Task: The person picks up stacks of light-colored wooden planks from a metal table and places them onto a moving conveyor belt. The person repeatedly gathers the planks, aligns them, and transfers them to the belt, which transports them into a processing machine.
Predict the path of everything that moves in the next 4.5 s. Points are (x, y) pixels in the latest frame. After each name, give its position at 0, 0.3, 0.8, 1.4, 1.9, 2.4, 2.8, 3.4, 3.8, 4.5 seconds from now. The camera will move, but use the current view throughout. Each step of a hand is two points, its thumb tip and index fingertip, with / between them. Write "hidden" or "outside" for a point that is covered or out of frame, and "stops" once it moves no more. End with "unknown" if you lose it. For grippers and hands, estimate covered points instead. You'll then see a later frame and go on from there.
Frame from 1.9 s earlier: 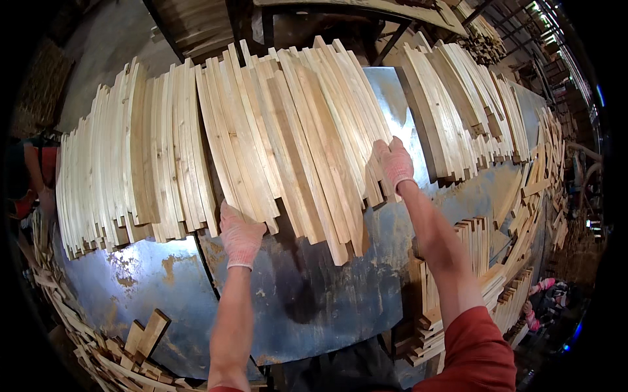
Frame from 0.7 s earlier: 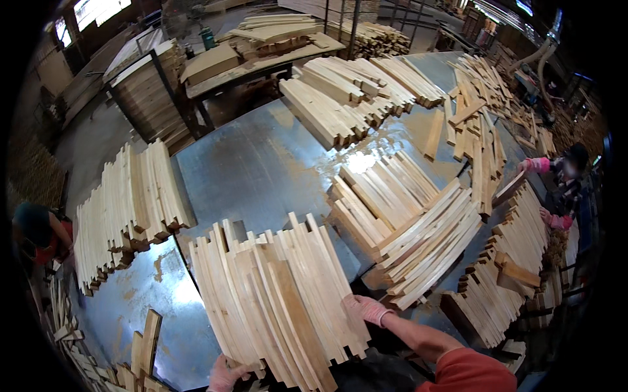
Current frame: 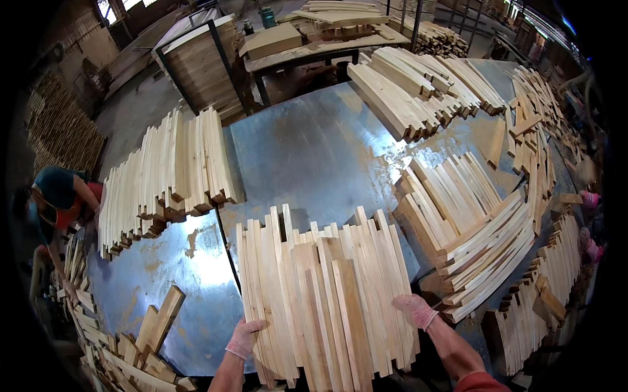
bundle of pale planks with extra planks on top: (329, 299) (330, 312) (287, 379) hidden hidden hidden hidden hidden hidden hidden
left hand: (262, 323)/(262, 312) (265, 343)/(266, 331) outside unknown
right hand: (397, 298)/(392, 299) (404, 308)/(400, 310) (381, 337)/(376, 336) unknown

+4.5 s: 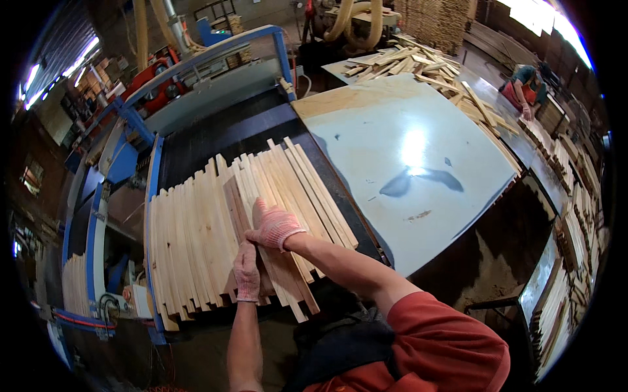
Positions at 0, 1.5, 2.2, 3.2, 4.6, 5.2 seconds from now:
bundle of pale planks with extra planks on top: (280, 223) (272, 219) (241, 138) (241, 138) (241, 138) hidden
single orange-tinted wooden plank: hidden (347, 196) (372, 179) (374, 209) (374, 209) hidden
single pale wooden plank: hidden (337, 194) (346, 183) (345, 197) (285, 114) hidden
left hand: (250, 248)/(250, 241) (187, 270)/(182, 266) (139, 301)/(126, 297) (372, 242)/(350, 219) (296, 128)/(281, 122) (384, 101)/(381, 93)
right hand: (252, 234)/(266, 203) (340, 178)/(340, 175) (352, 185)/(359, 181) (452, 310)/(443, 301) (441, 269)/(435, 264) (452, 279)/(446, 269)

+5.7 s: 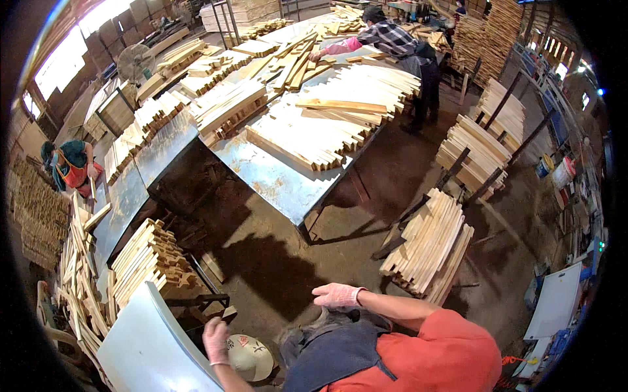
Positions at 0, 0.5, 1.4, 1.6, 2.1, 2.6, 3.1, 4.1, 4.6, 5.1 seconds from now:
flat bundle of pale planks: (299, 142) (299, 142) (302, 135) (306, 133) (310, 139) (296, 145) (296, 140) (180, 280) (204, 376) outside
left hand: (223, 329)/(220, 323) (269, 318)/(271, 322) (288, 165)/(279, 169) (284, 163)/(278, 167) (273, 168)/(264, 174) (258, 172)/(248, 176) (271, 162)/(271, 167) (184, 325)/(182, 325) outside outside
right hand: (316, 304)/(313, 294) (324, 251)/(327, 246) (331, 117)/(335, 110) (338, 122)/(341, 114) (362, 144)/(369, 140) (323, 129)/(327, 127) (324, 130)/(324, 134) (189, 209)/(187, 215) (167, 331)/(169, 332) (153, 363)/(155, 362)

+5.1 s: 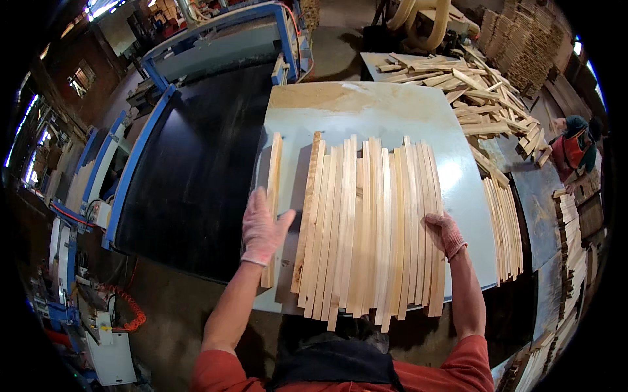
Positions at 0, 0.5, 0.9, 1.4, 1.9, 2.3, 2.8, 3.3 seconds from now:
flat bundle of pale planks: (368, 227) (260, 216) (175, 203) (150, 199) (164, 162) hidden hidden hidden
single orange-tinted wooden plank: (272, 208) (211, 200) (145, 197) hidden hidden hidden hidden hidden
left hand: (293, 216)/(263, 191) (216, 213)/(202, 203) (155, 203)/(144, 195) (129, 203)/(122, 200) (164, 179)/(171, 168) (394, 302)/(402, 297) (490, 292)/(490, 289) (522, 311)/(520, 309)
right hand: (429, 215)/(426, 209) (316, 201)/(321, 191) (202, 193)/(210, 186) (156, 199)/(180, 192) (209, 265)/(207, 256) (407, 360)/(406, 343) (462, 356)/(452, 353) (511, 340)/(505, 336)

